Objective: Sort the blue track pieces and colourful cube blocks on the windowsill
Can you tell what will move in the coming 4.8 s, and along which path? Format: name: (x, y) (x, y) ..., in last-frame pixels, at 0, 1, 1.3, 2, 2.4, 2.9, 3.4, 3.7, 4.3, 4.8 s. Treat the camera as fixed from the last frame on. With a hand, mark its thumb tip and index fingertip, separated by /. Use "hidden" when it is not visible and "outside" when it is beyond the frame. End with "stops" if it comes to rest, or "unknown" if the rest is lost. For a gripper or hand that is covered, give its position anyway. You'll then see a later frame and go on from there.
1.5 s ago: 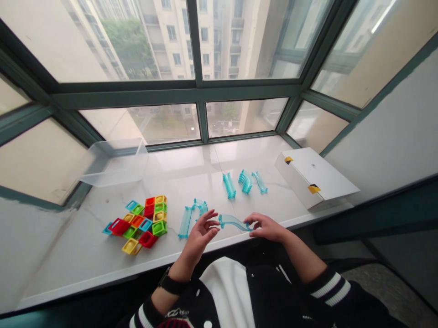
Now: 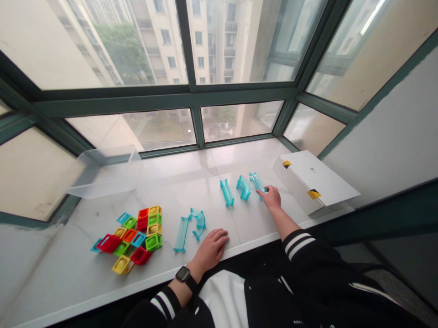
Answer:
left hand: (223, 245)/(232, 240) (223, 245)/(232, 240) (223, 245)/(232, 240) (224, 245)/(232, 240) (224, 245)/(232, 240) (224, 248)/(231, 243) (182, 242)/(179, 229) (183, 249)/(178, 235) (178, 250)/(177, 242) (176, 247)/(183, 243)
right hand: (258, 189)/(264, 189) (258, 192)/(264, 189) (259, 194)/(264, 190) (261, 198)/(266, 191) (261, 198)/(267, 190) (257, 217)/(256, 214) (252, 222)/(250, 222) stops

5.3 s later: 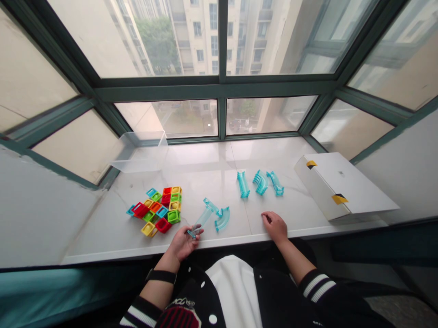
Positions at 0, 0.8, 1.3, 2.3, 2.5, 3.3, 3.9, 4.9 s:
straight blue track piece: (201, 220) (199, 222) (200, 219) (230, 211) (234, 206) (246, 181) (243, 182) (242, 182)
left hand: (193, 229)/(199, 226) (194, 229)/(198, 226) (194, 226)/(197, 225) (227, 219)/(229, 215) (235, 218)/(232, 211) (249, 199)/(245, 188) (247, 201)/(244, 189) (247, 203)/(244, 191)
right hand: (265, 216)/(262, 216) (265, 217)/(262, 216) (265, 216)/(262, 216) (229, 230)/(223, 216) (231, 223)/(229, 220) (250, 189)/(249, 188) stops

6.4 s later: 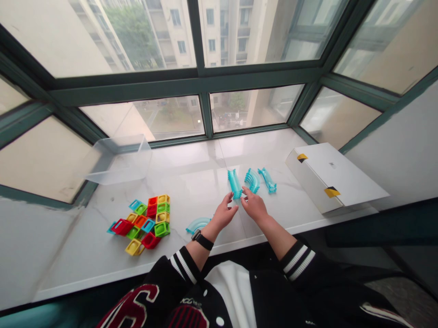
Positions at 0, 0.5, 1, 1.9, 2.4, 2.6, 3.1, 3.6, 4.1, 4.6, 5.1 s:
curved blue track piece: hidden (217, 225) (217, 225) (225, 224) (237, 215) (238, 215) (241, 217) (249, 211) (261, 178) (254, 173) (254, 174)
curved blue track piece: (198, 223) (198, 223) (200, 224) (203, 226) (207, 224) (213, 222) (218, 224) stops
left hand: (238, 206)/(233, 192) (199, 216)/(200, 208) (192, 235)/(194, 226) (194, 234)/(196, 226) (196, 229)/(203, 225) (202, 227)/(209, 222) (203, 228)/(201, 215) (202, 227)/(202, 218) stops
right hand: (243, 198)/(241, 187) (240, 217)/(235, 212) (226, 238)/(218, 233) (235, 232)/(231, 226) (250, 227)/(244, 224) (252, 227)/(246, 225) (255, 228)/(248, 228) (262, 223)/(256, 224) (271, 193)/(267, 192) (262, 185)/(259, 184) (261, 185)/(257, 185)

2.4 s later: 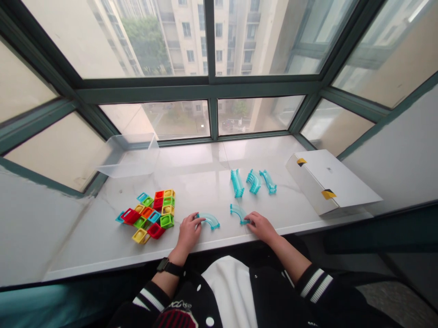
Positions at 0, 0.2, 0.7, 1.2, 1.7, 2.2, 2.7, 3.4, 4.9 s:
curved blue track piece: (238, 212) (240, 212) (242, 214) (250, 207) (263, 177) (256, 173) (256, 174) (255, 175) (254, 178)
curved blue track piece: (209, 219) (216, 217) (221, 218) stops
left hand: (199, 223)/(205, 220) (205, 221)/(211, 218) (205, 222)/(205, 210) (205, 222)/(205, 213) stops
right hand: (250, 224)/(244, 221) (252, 224)/(247, 222) (255, 225)/(249, 224) (262, 220)/(256, 220) (272, 192)/(268, 190) (264, 184)/(260, 183) (262, 185)/(259, 184) (262, 186)/(258, 183) (235, 232)/(227, 223)

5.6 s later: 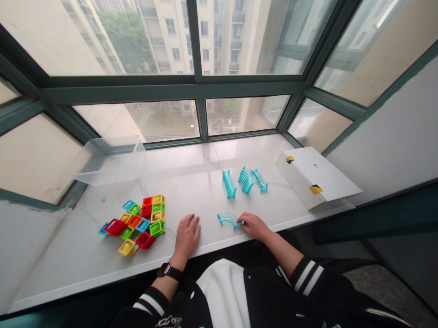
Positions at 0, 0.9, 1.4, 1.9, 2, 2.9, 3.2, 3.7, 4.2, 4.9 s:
curved blue track piece: (229, 218) (251, 195) (251, 171) stops
right hand: (244, 225)/(237, 225) (264, 206)/(259, 203) (258, 182)/(255, 180) (254, 182)/(252, 180) (254, 182)/(251, 180) (254, 183)/(251, 181) (254, 183)/(251, 180) (255, 184)/(252, 180) (254, 184)/(251, 180) (251, 210)/(249, 206)

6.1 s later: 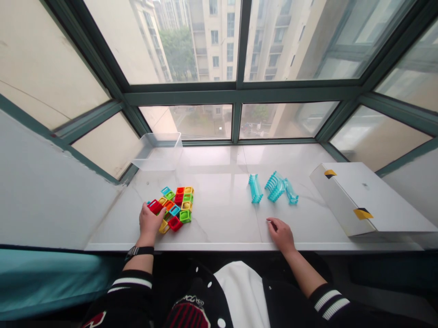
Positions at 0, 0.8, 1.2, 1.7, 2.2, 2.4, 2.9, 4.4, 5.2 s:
red cube block: (155, 207) (168, 205) (169, 205) (170, 206) (177, 207) (182, 207) (202, 212) (226, 222) (222, 220)
cluster of colourful cube blocks: (172, 208) (172, 208) (172, 208) (174, 207) (180, 209) (185, 210) (204, 214) (228, 225) (223, 224)
left hand: (164, 208)/(145, 202) (170, 208)/(162, 200) (174, 209)/(155, 200) (174, 208)/(157, 200) (180, 210)/(166, 203) (185, 212)/(171, 204) (204, 221)/(189, 208) (223, 234)/(216, 213) (224, 235)/(216, 213)
right hand: (270, 223)/(267, 221) (270, 223)/(267, 222) (271, 223)/(267, 222) (270, 223)/(267, 222) (270, 223)/(267, 222) (270, 223)/(267, 222) (270, 223)/(266, 222) (270, 224)/(266, 221) (248, 230)/(243, 226)

